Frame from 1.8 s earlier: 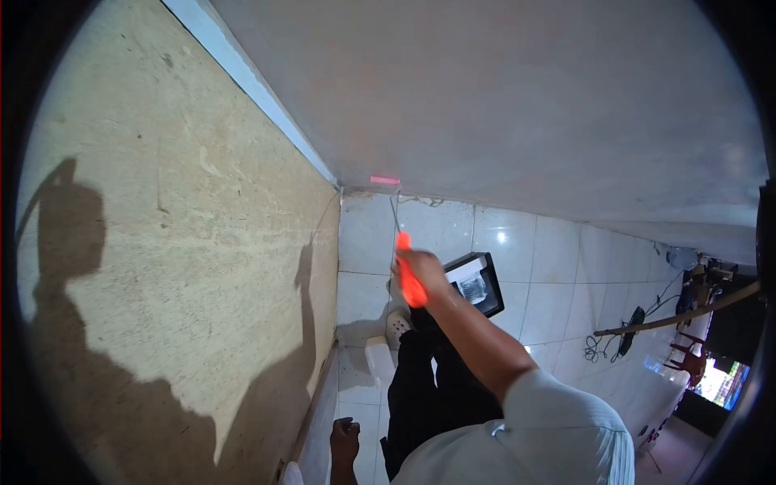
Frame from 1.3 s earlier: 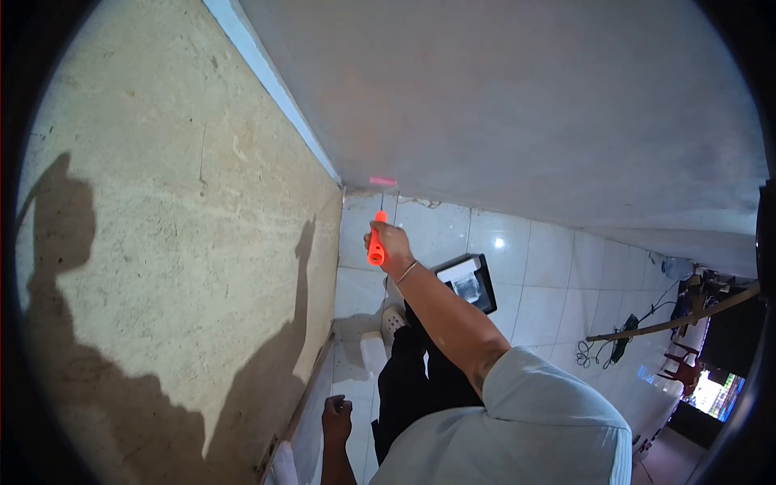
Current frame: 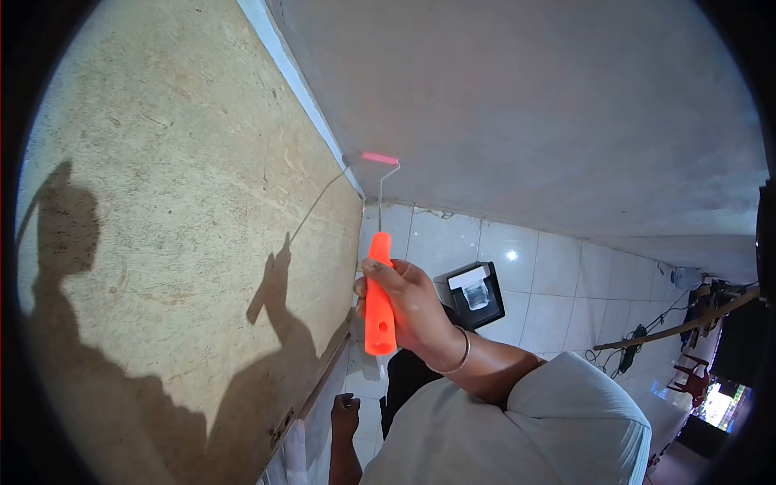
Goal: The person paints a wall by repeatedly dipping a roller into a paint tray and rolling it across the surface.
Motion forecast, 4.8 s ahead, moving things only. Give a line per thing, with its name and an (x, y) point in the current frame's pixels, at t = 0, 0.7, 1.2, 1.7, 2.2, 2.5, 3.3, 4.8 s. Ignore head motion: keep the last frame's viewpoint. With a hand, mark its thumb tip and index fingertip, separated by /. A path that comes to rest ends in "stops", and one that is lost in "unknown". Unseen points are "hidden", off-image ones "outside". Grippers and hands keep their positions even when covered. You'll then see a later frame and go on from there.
pink paint roller with orange handle: (381, 249) (354, 216) (354, 208) (359, 207) (375, 211) (378, 191) (402, 197) (554, 181)
left hand: (356, 401)/(349, 397) (356, 353)/(344, 344) (338, 226)/(330, 225) (324, 264)/(318, 249) (339, 270)/(317, 251) (358, 203)/(356, 198) (393, 202)/(390, 201) (582, 202)/(540, 190)
right hand: (366, 255)/(360, 272) (337, 221)/(336, 234) (330, 212)/(328, 231) (337, 223)/(327, 238) (374, 231)/(357, 231) (363, 197)/(355, 202) (393, 199)/(386, 205) (547, 197)/(510, 203)

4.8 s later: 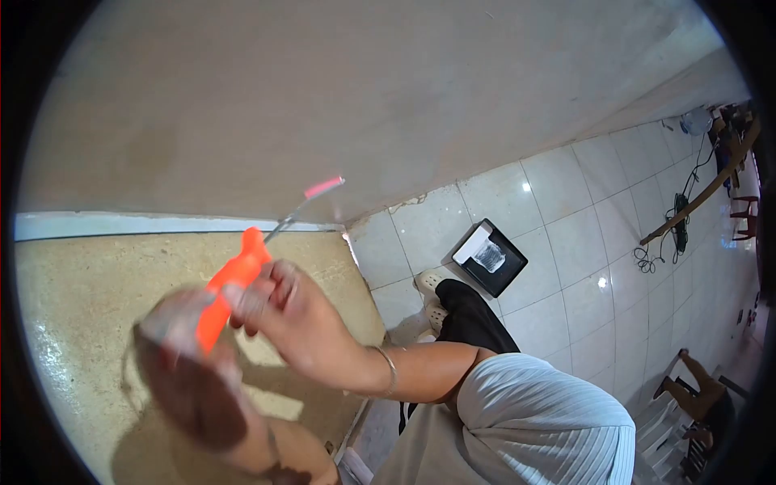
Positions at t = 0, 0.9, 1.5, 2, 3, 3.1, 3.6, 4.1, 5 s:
pink paint roller with orange handle: (253, 245) (358, 204) (348, 233) (331, 243) (379, 224) (378, 222) (376, 215) (378, 211) (386, 248)
left hand: (188, 319)/(201, 302) (348, 219)/(346, 213) (375, 358)/(372, 353) (375, 356)/(369, 346) (387, 360)/(383, 355) (385, 358)/(381, 353) (389, 363)/(383, 356) (387, 362)/(382, 355) (399, 352)/(392, 343)
right hand: (239, 279)/(242, 288) (348, 203)/(345, 211) (341, 238)/(341, 242) (319, 256)/(322, 259) (378, 229)/(377, 232) (376, 231)/(374, 234) (372, 217)/(370, 222) (375, 211)/(373, 216) (389, 263)/(386, 262)

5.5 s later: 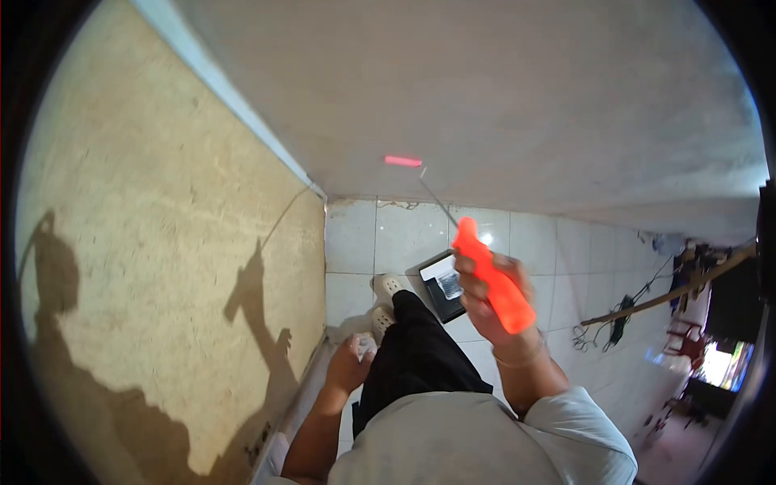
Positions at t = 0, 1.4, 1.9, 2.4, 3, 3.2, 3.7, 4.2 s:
pink paint roller with orange handle: (467, 234) (457, 202) (515, 369) (539, 388) (519, 378) (507, 361) (490, 331) (490, 337)
left hand: (372, 352)/(363, 341) (375, 367)/(366, 358) (385, 359)/(372, 348) (404, 370)/(394, 357) (452, 411)/(439, 403) (443, 417)/(431, 411) (432, 413)/(425, 408) (427, 411)/(419, 405)
right hand: (494, 249)/(469, 248) (510, 200)/(470, 204) (518, 391)/(514, 385) (533, 405)/(536, 402) (518, 388)/(522, 384) (507, 370)/(509, 367) (492, 339)/(494, 337) (491, 345)/(494, 341)

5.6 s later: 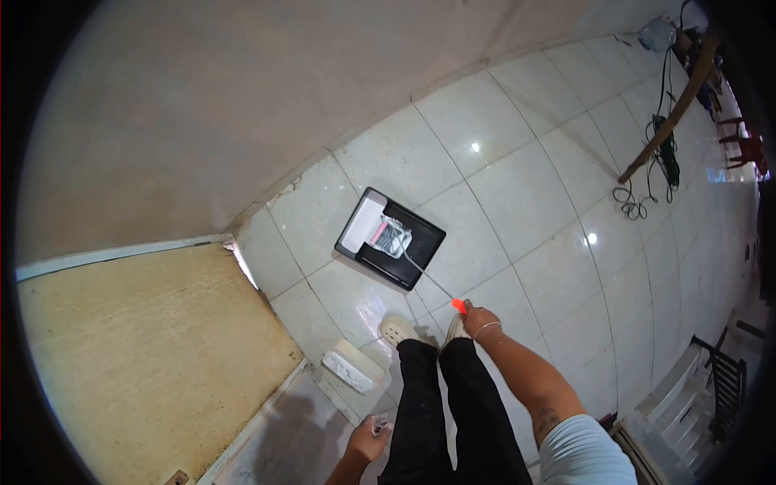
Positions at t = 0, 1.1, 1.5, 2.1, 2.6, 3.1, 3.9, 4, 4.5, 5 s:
pink paint roller with orange handle: (457, 304) (476, 368) (498, 361) (362, 204) (355, 204) (337, 213) (376, 220) (361, 209) (389, 183) (448, 142)
black paint tray: (390, 239) (390, 239) (390, 239) (390, 239) (390, 239) (390, 239) (389, 238) (389, 239) (348, 254) (343, 252)
left hand: (389, 428)/(382, 421) (351, 425)/(349, 410) (205, 384)/(197, 364) (376, 272)/(373, 260) (345, 250)/(342, 243) (327, 254)/(325, 246) (373, 268)/(366, 272) (366, 269)/(361, 271) (318, 273)/(312, 276) (370, 274)/(362, 263)
right hand: (461, 316)/(469, 306) (474, 393)/(482, 370) (493, 384)/(510, 355) (365, 214)/(370, 204) (354, 209)/(359, 204) (341, 225)/(349, 224) (377, 226)/(384, 224) (365, 217)/(371, 214) (396, 189)/(402, 184) (448, 150)/(453, 143)

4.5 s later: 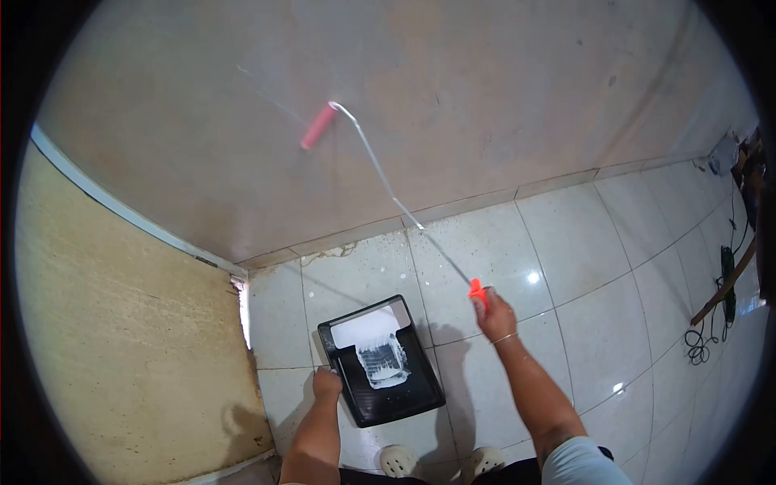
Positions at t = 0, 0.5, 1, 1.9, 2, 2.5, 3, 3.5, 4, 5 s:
pink paint roller with orange handle: (477, 289) (571, 253) (588, 264) (575, 259) (520, 252) (479, 271) (475, 283) (464, 289) (449, 287) (496, 280)
left hand: (334, 370)/(323, 369) (430, 420)/(419, 397) (420, 405)/(408, 385) (413, 416)/(404, 392) (414, 411)/(403, 387) (403, 410)/(394, 388) (419, 409)/(414, 385) (424, 412)/(421, 388) (419, 416)/(415, 391) (385, 411)/(384, 387)
right hand: (485, 299)/(493, 295) (569, 263)/(576, 254) (580, 271)/(589, 263) (567, 267)/(575, 259) (523, 262)/(531, 253) (491, 278)/(499, 269) (485, 288)/(495, 283) (468, 295)/(479, 294) (449, 296)/(460, 291) (488, 285)/(499, 279)

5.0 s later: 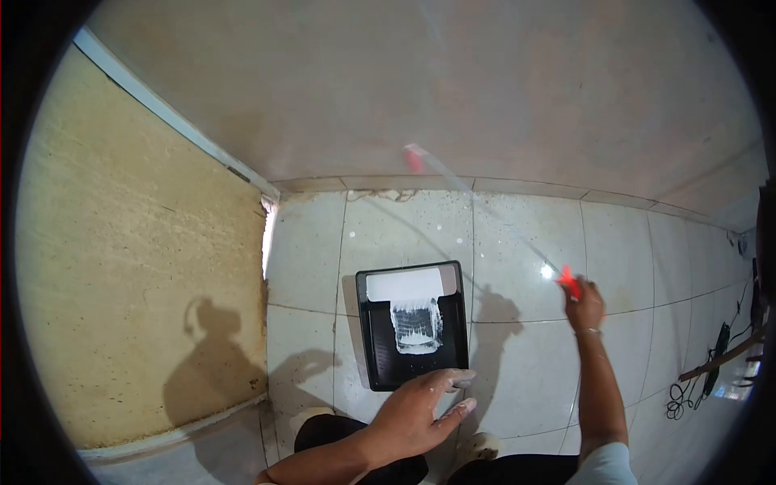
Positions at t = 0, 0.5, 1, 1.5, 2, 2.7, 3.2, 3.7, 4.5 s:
pink paint roller with orange handle: (566, 279) (544, 266) (524, 241) (504, 232) (581, 270) (487, 239) (538, 252) (607, 297) (484, 317)
left hand: (473, 406)/(469, 376) (465, 403)/(459, 373) (470, 400)/(464, 374) (518, 386)/(515, 363) (519, 377)/(516, 356) (528, 395)/(523, 372) (514, 386)/(509, 363) (503, 373)/(497, 349) (488, 353)/(484, 333)
right hand: (558, 281)/(568, 278) (531, 267)/(544, 266) (523, 250)/(530, 246) (516, 246)/(529, 241) (586, 281)/(595, 279) (502, 251)/(512, 248) (549, 263)/(559, 259) (604, 302)/(610, 303) (480, 319)/(480, 324)

